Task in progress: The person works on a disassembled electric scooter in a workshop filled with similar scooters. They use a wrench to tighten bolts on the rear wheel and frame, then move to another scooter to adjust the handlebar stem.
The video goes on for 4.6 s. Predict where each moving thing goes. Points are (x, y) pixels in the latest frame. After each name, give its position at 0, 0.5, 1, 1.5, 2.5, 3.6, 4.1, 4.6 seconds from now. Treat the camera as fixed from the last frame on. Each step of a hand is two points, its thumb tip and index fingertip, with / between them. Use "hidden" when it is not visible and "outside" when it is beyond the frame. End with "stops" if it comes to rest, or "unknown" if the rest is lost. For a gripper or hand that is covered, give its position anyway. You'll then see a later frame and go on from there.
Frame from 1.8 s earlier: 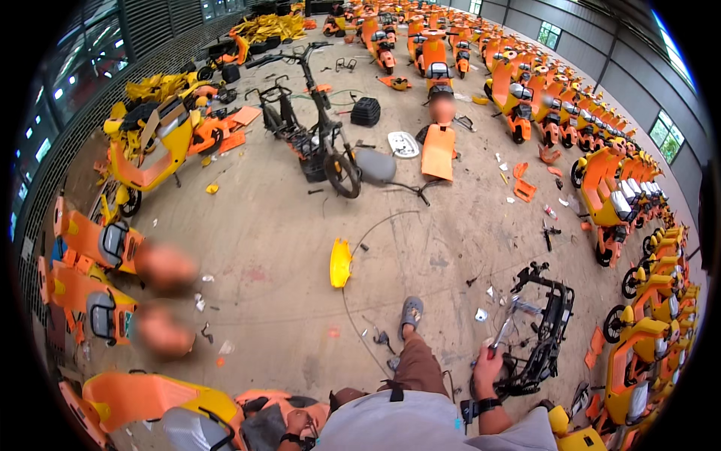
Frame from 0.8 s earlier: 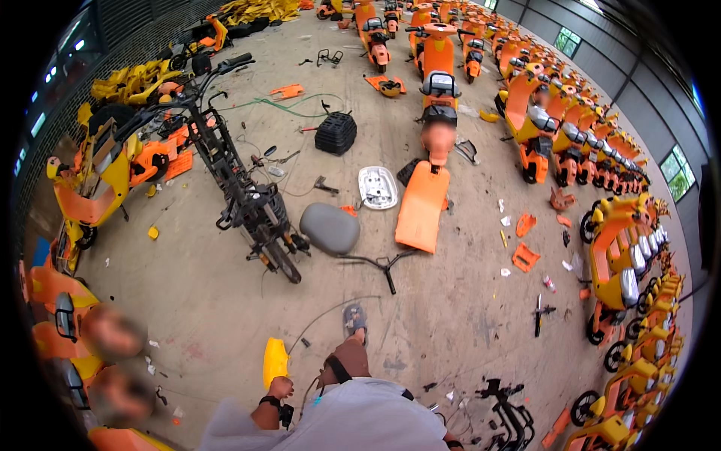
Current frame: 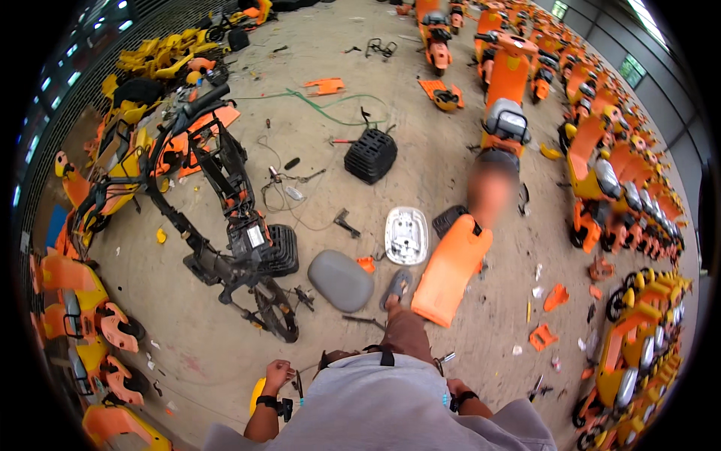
chrome ratchet wrench with red grip: (442, 366) (464, 284) (419, 205) (376, 137) (340, 86) (224, 77) (197, 99) (166, 105)
left hand: (287, 364)/(289, 363) (305, 272)/(306, 272) (217, 151)/(210, 139) (206, 132)/(193, 134) (238, 128)/(240, 131) (229, 125)/(232, 130) (231, 120)/(234, 125) (224, 121)/(231, 121)
right hand: (439, 383)/(441, 386) (464, 297)/(467, 303) (439, 231)/(444, 235) (383, 142)/(389, 146) (347, 87)/(353, 86) (232, 71)/(235, 69) (201, 90)/(203, 89) (179, 95)/(178, 96)

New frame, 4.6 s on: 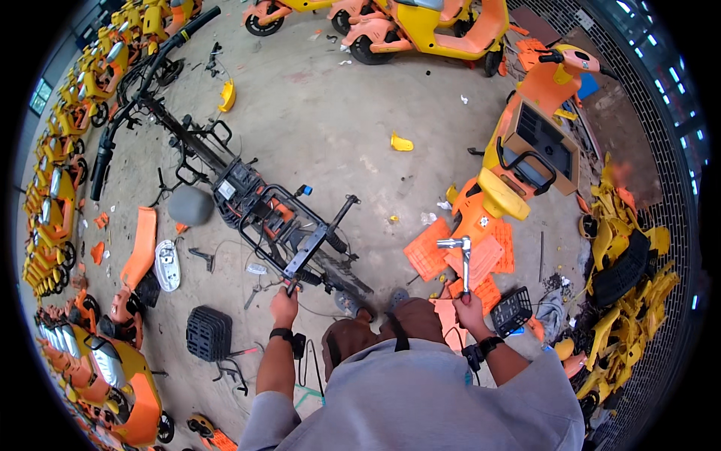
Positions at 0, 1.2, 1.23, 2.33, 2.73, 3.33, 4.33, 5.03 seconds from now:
chrome ratchet wrench with red grip: (465, 266) (371, 241) (371, 241) (369, 245) (374, 254) (379, 255) (367, 249) (383, 261)
left hand: (297, 290)/(288, 295) (282, 288)/(282, 303) (282, 287)/(282, 301) (284, 282)/(284, 296) (280, 286)/(282, 299) (285, 286)/(284, 297) (291, 284)/(289, 292) (291, 283)/(289, 292)
right hand: (455, 301)/(458, 299) (378, 248)/(383, 252) (378, 248)/(383, 251) (375, 257)/(378, 253) (386, 266)/(383, 260) (387, 269)/(391, 265) (378, 268)/(381, 271) (380, 267)/(383, 270)

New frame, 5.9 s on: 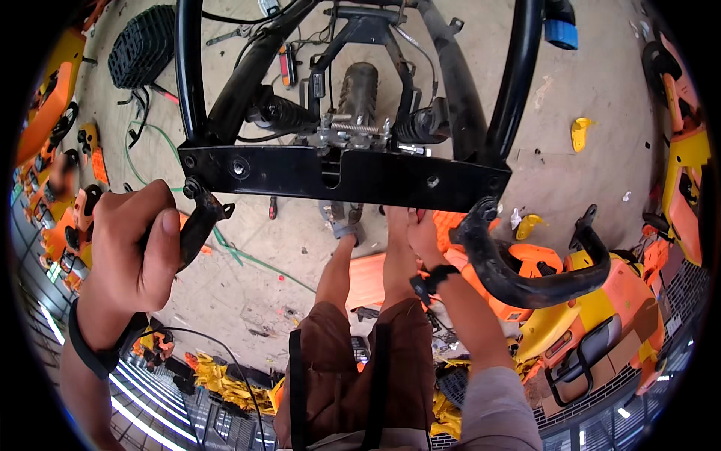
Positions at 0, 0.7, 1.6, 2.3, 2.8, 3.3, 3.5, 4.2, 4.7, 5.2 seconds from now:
left hand: (171, 213)/(154, 237) (171, 210)/(154, 234) (172, 212)/(154, 241) (170, 213)/(152, 237) (167, 208)/(148, 234) (170, 204)/(150, 231) (168, 204)/(150, 231) (164, 209)/(148, 234) (173, 185)/(164, 200) (169, 203)/(152, 236)
right hand: (414, 212)/(418, 211) (409, 213)/(417, 207) (426, 209)/(429, 206) (420, 210)/(418, 201) (420, 210)/(425, 204) (446, 176)/(450, 166) (442, 182)/(446, 168) (433, 173)/(435, 188) (453, 179)/(449, 188) (405, 219)/(422, 207)

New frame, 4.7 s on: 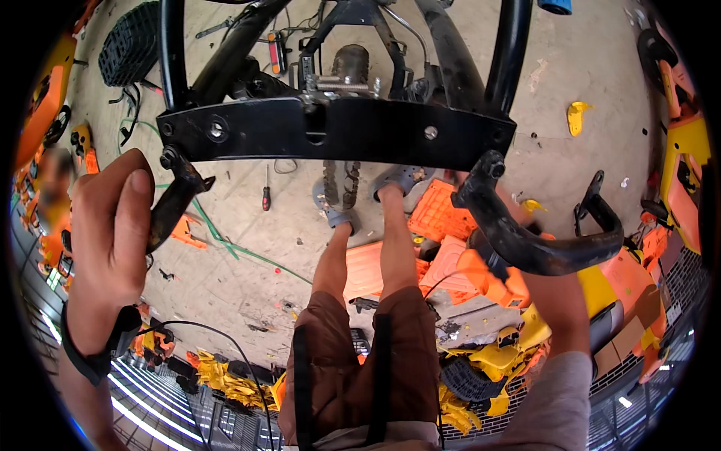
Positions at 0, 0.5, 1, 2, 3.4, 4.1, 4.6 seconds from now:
chrome ratchet wrench with red grip: hidden (408, 198) (422, 178) hidden (420, 141) (456, 146) (425, 165)
left hand: (139, 177)/(134, 196) (137, 196)/(125, 234) (121, 200)/(125, 199) (119, 204)/(119, 225) (133, 182)/(137, 155) (124, 196)/(116, 225) (124, 194)/(119, 224)
right hand: (443, 157)/(439, 167) (396, 201)/(413, 189) (413, 185)/(418, 182) (421, 191)/(426, 187) (435, 152)/(438, 157) (452, 145)/(446, 142) (422, 188)/(427, 188)

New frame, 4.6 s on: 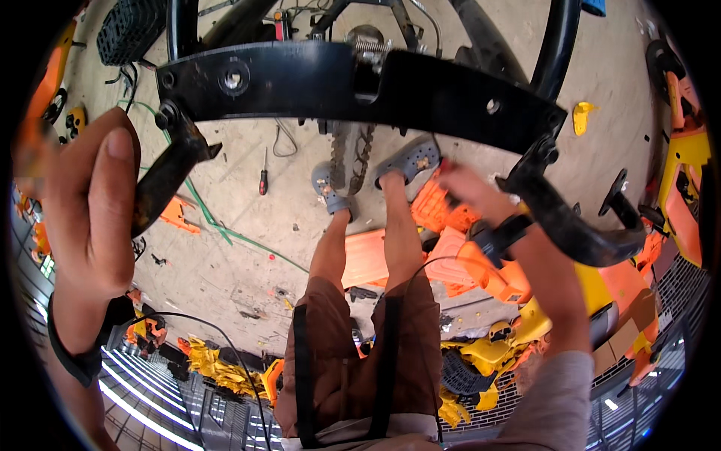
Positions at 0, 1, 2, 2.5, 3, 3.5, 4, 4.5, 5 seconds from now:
chrome ratchet wrench with red grip: (439, 156) hidden (429, 147) (432, 138) (428, 143) (428, 179) (421, 184) (425, 169) (429, 174)
left hand: (121, 137)/(110, 179) (144, 148)/(127, 191) (112, 160)/(110, 192) (114, 145)/(109, 187) (109, 147)/(105, 193) (132, 143)/(118, 189) (134, 130)/(119, 174) (121, 145)/(112, 188) (121, 147)/(113, 192)
right hand: (434, 178)/(439, 179) (399, 186)/(402, 185) (421, 173)/(418, 179) (423, 155)/(420, 172) (421, 173)/(416, 185) (418, 187)/(419, 199) (415, 192)/(419, 195) (416, 188)/(419, 186) (418, 188)/(422, 193)

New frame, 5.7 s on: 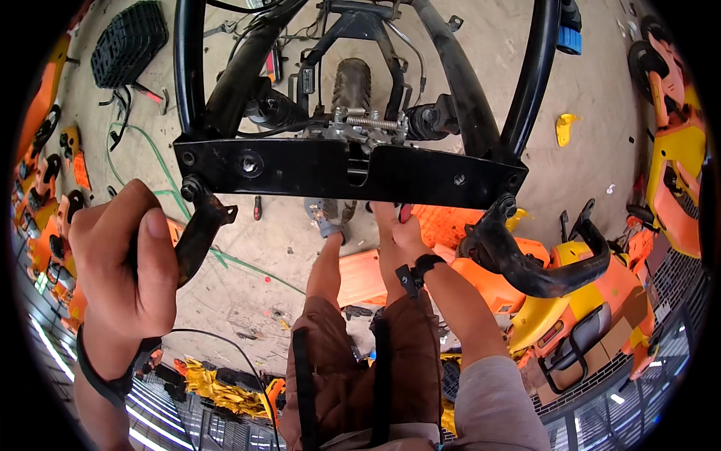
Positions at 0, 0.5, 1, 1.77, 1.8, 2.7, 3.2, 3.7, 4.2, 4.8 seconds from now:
chrome ratchet wrench with red grip: (406, 211) (405, 215) (407, 205) (410, 189) (411, 190) (419, 194) (417, 191) (410, 202) stops
left hand: (156, 209)/(144, 244) (151, 220)/(145, 249) (143, 228)/(138, 247) (144, 202)/(139, 237) (142, 203)/(137, 239) (170, 206)/(157, 245) (174, 212)/(164, 248) (174, 213)/(161, 245) (170, 223)/(160, 256) (160, 219)/(149, 256)
right hand: (394, 216)/(396, 219) (397, 211)/(399, 215) (401, 208)/(403, 207) (400, 221)/(402, 227) (400, 222)/(402, 229) (408, 207)/(414, 215) (399, 211)/(406, 218) (400, 214)/(404, 215) (394, 212)/(402, 205) (395, 211)/(401, 212)

